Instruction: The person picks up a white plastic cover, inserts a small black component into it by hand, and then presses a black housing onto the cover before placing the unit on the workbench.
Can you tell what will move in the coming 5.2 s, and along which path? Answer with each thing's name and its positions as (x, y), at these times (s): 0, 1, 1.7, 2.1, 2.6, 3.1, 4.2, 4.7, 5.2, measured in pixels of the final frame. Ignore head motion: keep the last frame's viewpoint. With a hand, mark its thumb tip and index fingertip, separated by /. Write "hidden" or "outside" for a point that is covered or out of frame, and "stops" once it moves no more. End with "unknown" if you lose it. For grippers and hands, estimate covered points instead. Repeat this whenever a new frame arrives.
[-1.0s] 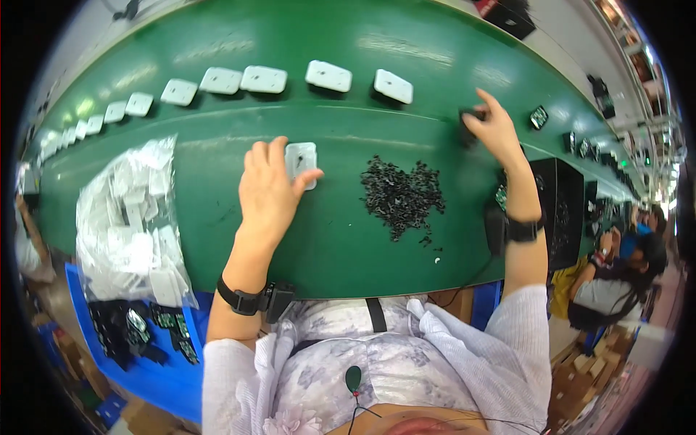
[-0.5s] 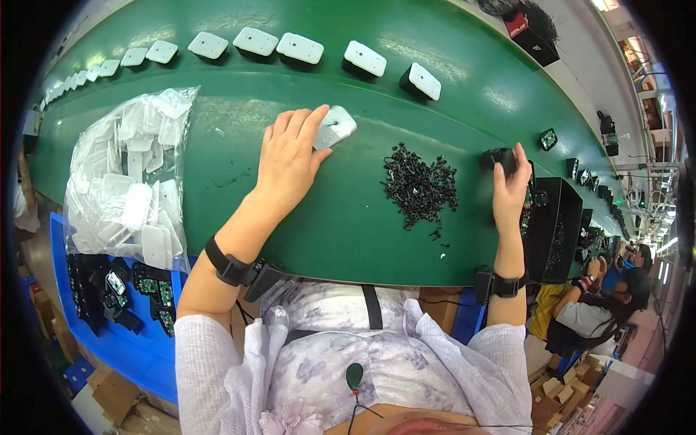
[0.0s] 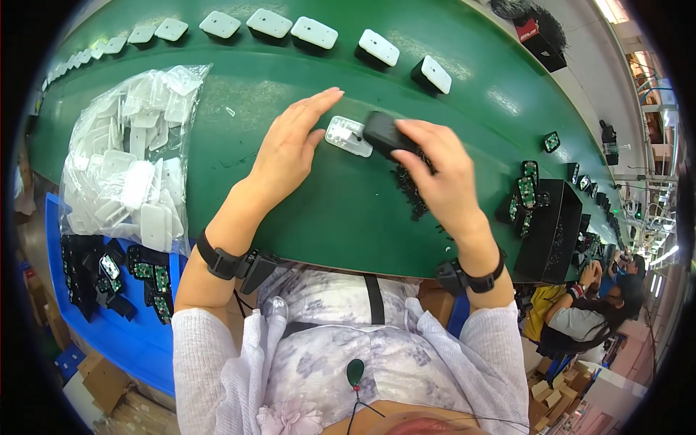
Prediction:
white plastic cover: (349, 136) (362, 132) (458, 112) (471, 88) (454, 80) stops
black plastic housing: (387, 134) (363, 118) (458, 90) (481, 85) (445, 86) stops
white plastic cover: hidden hidden hidden hidden hidden (151, 112) (417, 141) (419, 151) (423, 134)
small black component: hidden hidden hidden hidden hidden hidden (433, 137) (420, 146) (420, 140)
left hand: (320, 134)/(341, 94) (347, 127)/(351, 97) (200, 121)/(193, 112) (135, 139)/(123, 135) (128, 136)/(121, 138) (150, 94)/(150, 98) (412, 150)/(420, 132) (414, 151)/(420, 141) (413, 143)/(415, 121)
right hand: (403, 152)/(406, 124) (379, 103)/(372, 90) (460, 108)/(471, 80) (473, 84)/(474, 71) (457, 67)/(456, 61) (403, 170)/(410, 161) (439, 146)/(437, 134) (428, 154)/(429, 144) (428, 150)/(435, 145)

